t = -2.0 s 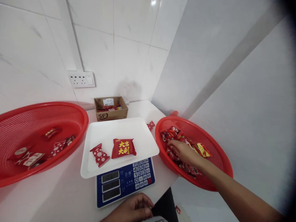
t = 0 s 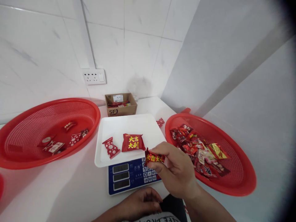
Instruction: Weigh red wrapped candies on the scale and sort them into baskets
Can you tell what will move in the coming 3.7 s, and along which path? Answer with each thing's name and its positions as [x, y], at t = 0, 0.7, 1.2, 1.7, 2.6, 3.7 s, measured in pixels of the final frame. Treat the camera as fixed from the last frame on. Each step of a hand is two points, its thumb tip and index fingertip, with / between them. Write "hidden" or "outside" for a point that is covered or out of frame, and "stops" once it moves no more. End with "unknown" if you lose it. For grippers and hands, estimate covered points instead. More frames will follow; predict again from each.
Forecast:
small red candy with yellow characters: [155, 158] [151, 165] [154, 168] [151, 137] [147, 134] [147, 134]
right hand: [147, 160]/[148, 156] [147, 171]/[144, 156] [154, 168]/[149, 165] [152, 140]/[147, 134] unknown

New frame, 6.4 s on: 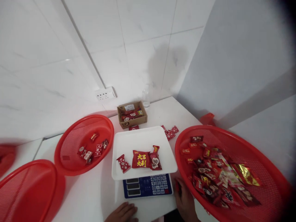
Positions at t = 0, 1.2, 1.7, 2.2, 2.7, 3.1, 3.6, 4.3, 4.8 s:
red and silver candy: hidden [160, 136] [163, 42] [147, 65] [137, 142] [130, 189] [145, 183] outside [158, 208]
right hand: [174, 186]/[174, 178] [156, 140]/[156, 130] [158, 53]/[156, 40] [142, 75]/[147, 57] [128, 128]/[127, 118] [131, 199]/[131, 176] [147, 191]/[139, 175] outside [163, 213]/[169, 217]

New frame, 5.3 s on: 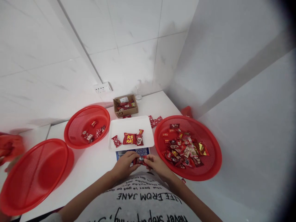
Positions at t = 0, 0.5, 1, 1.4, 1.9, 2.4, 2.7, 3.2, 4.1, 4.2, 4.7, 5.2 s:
red and silver candy: [141, 160] [133, 132] [130, 130] stops
small red and white candy: hidden hidden hidden hidden hidden [141, 148] [139, 149] [142, 156] [127, 140] [124, 137] [122, 136] [122, 136]
left hand: [139, 165]/[141, 159] [131, 135]/[132, 131] [137, 150]/[137, 139] [138, 154]/[138, 144] [136, 157]/[138, 149] [140, 155]/[141, 150] [140, 152]/[139, 149] [144, 158]/[142, 160] [130, 142]/[130, 143] [124, 137]/[125, 136] [120, 139]/[120, 134] [110, 138]/[107, 133]
right hand: [142, 159]/[146, 163] [164, 154]/[163, 153] [168, 157]/[168, 147] [166, 153]/[164, 148] [175, 151]/[170, 149] [146, 147]/[145, 145] [141, 149]/[143, 146] [143, 151]/[143, 154] [148, 148]/[147, 150] [150, 149]/[149, 149] stops

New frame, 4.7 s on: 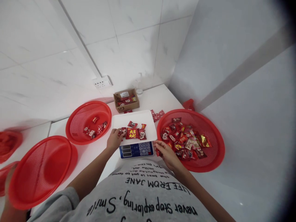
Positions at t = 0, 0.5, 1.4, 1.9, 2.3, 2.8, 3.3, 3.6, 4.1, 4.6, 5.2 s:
red polka-dot candy: [120, 133] [95, 132] stops
large red packet with yellow characters: [132, 133] [132, 133] [132, 133] [132, 133] [132, 133] [132, 133] [132, 133] [132, 133] [136, 134] [129, 131] [103, 125]
small bright red candy: [157, 151] [157, 150] [154, 152] [152, 153] stops
red plastic mesh basket: [41, 171] [41, 171] [19, 175] [72, 127] [87, 122] stops
left hand: [122, 134]/[122, 129] [112, 134]/[109, 128] [62, 157]/[58, 156] [65, 154]/[74, 144] [92, 146]/[96, 140] [128, 136]/[127, 128] [120, 127]/[118, 127] [106, 118]/[101, 115] [139, 140]/[138, 128] [130, 135]/[129, 126] [133, 128]/[131, 121]
right hand: [154, 144]/[154, 143] [154, 143]/[154, 142] [151, 146]/[151, 144] [149, 147]/[149, 145] [150, 146]/[149, 145] [148, 147]/[148, 146] stops

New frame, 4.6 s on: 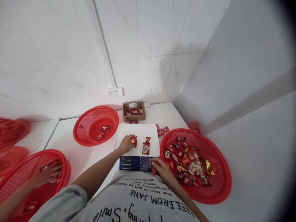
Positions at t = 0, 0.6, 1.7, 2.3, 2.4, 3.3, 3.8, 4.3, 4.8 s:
large red packet with yellow characters: [133, 141] [110, 130] stops
left hand: [133, 145]/[134, 136] [138, 139]/[137, 131] [125, 134]/[124, 129] [144, 155]/[145, 153] [143, 154]/[144, 152] [144, 162]/[143, 161] [149, 160]/[148, 160] [144, 151]/[144, 148] [135, 142]/[133, 139]
right hand: [150, 162]/[150, 161] [151, 163]/[151, 161] [152, 162]/[152, 158] [172, 152]/[172, 148] [177, 151]/[177, 149] [169, 159]/[165, 154] [176, 148]/[176, 145] [148, 144]/[148, 137] [149, 147]/[151, 135]

